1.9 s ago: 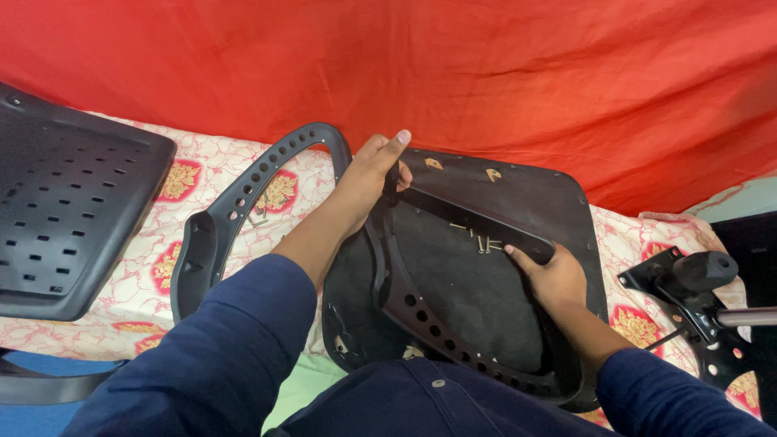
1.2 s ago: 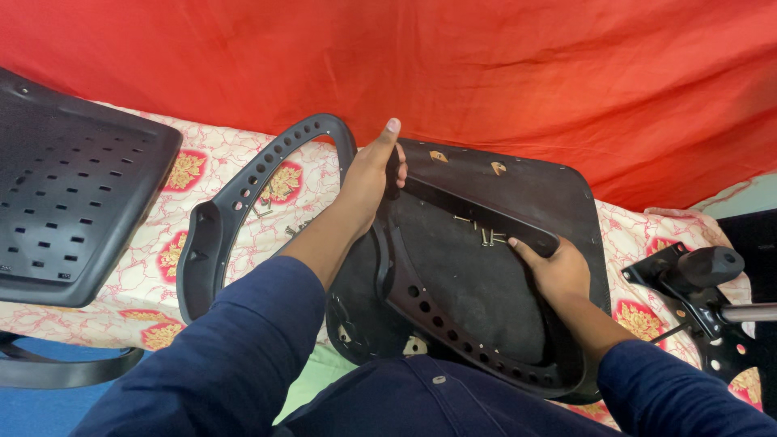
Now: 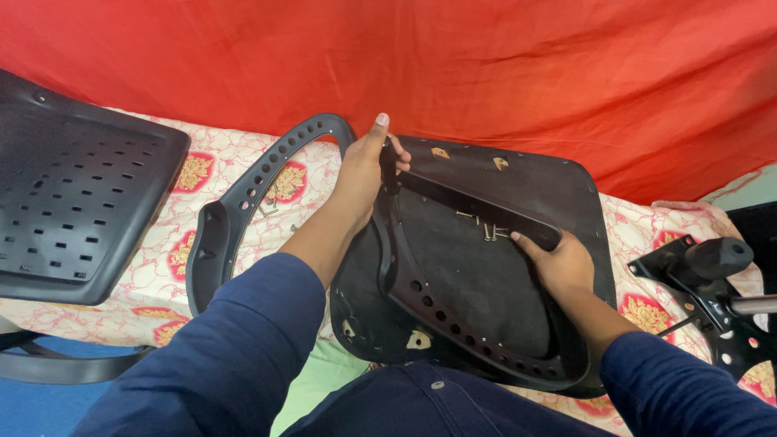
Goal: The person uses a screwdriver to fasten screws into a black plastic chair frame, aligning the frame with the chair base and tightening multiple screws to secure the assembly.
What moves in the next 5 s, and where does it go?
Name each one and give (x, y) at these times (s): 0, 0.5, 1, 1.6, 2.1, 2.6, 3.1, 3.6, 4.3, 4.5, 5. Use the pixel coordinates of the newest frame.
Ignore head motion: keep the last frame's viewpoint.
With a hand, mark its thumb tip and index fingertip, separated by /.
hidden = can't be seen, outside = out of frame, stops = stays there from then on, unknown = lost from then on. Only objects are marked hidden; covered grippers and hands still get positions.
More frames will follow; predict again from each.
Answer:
black-handled screwdriver: (388, 166) (389, 170) (397, 169) (406, 171) (400, 171) (395, 182) (398, 179) (383, 167) (396, 164) (400, 163) (435, 180)
left hand: (380, 118)/(396, 152) (386, 119)/(393, 146) (395, 120)/(407, 158) (415, 124)/(413, 163) (393, 121)/(410, 166) (387, 129)/(401, 182) (406, 130)/(409, 163) (374, 115)/(389, 152) (397, 119)/(406, 153) (396, 115)/(409, 148) (444, 135)/(446, 167)

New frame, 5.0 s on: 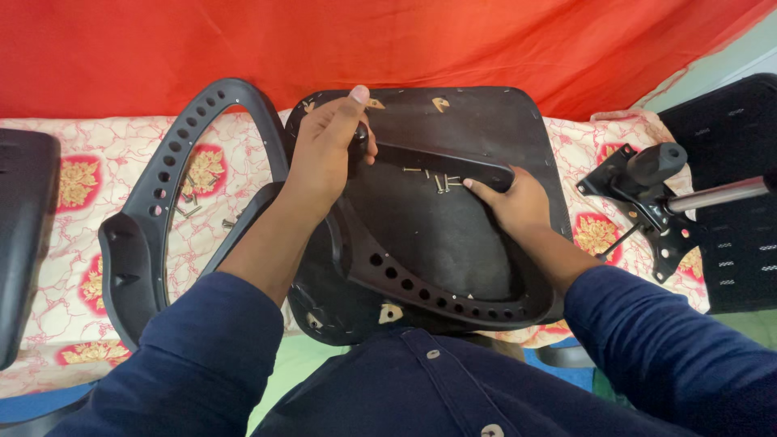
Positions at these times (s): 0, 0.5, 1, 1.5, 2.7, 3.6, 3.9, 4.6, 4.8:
black-handled screwdriver: (357, 147) (360, 146) (351, 139) (328, 124) (327, 124) (324, 126) (328, 124) (334, 124) (329, 133)
left hand: (356, 91)/(367, 129) (363, 89)/(378, 121) (357, 80)/(354, 113) (318, 57)/(338, 106) (316, 60)/(339, 110) (303, 61)/(326, 99) (310, 58)/(333, 99) (319, 65)/(345, 111) (303, 72)/(336, 115)

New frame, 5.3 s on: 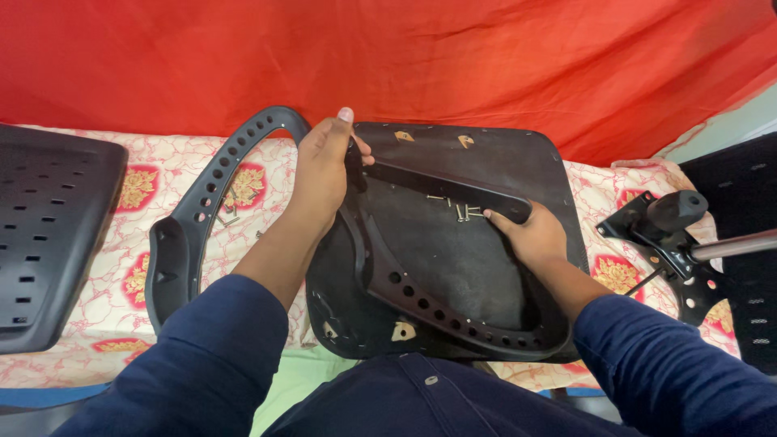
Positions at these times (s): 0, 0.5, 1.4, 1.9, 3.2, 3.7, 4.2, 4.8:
black-handled screwdriver: (356, 165) (363, 165) (365, 157) (366, 154) (369, 166) (362, 156) (369, 153) (371, 155)
left hand: (344, 110)/(355, 142) (350, 110)/(370, 154) (368, 102)/(371, 136) (364, 96)/(367, 130) (369, 119)/(371, 142) (348, 103)/(366, 136) (352, 98)/(378, 142) (354, 101)/(379, 143)

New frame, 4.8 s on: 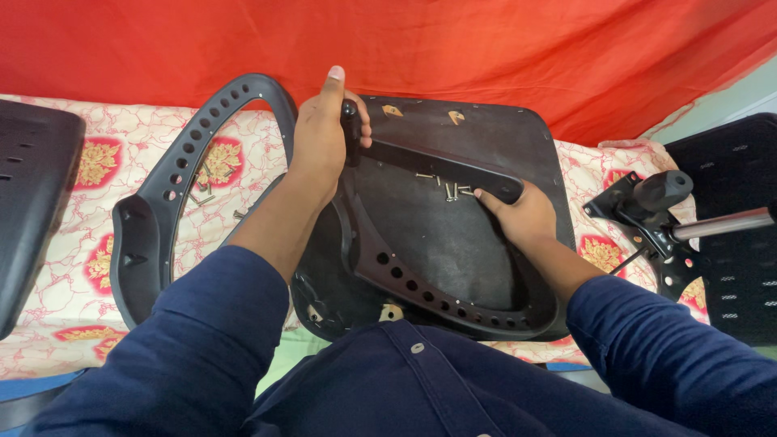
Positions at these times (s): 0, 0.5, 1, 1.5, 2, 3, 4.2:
black-handled screwdriver: (351, 130) (357, 133) (347, 141) (325, 129) (344, 122) (341, 130) (341, 144)
left hand: (333, 71)/(360, 117) (350, 75)/(363, 118) (327, 77)/(347, 115) (292, 72)/(330, 116) (327, 63)/(351, 109) (331, 59)/(339, 94) (319, 92)/(341, 131)

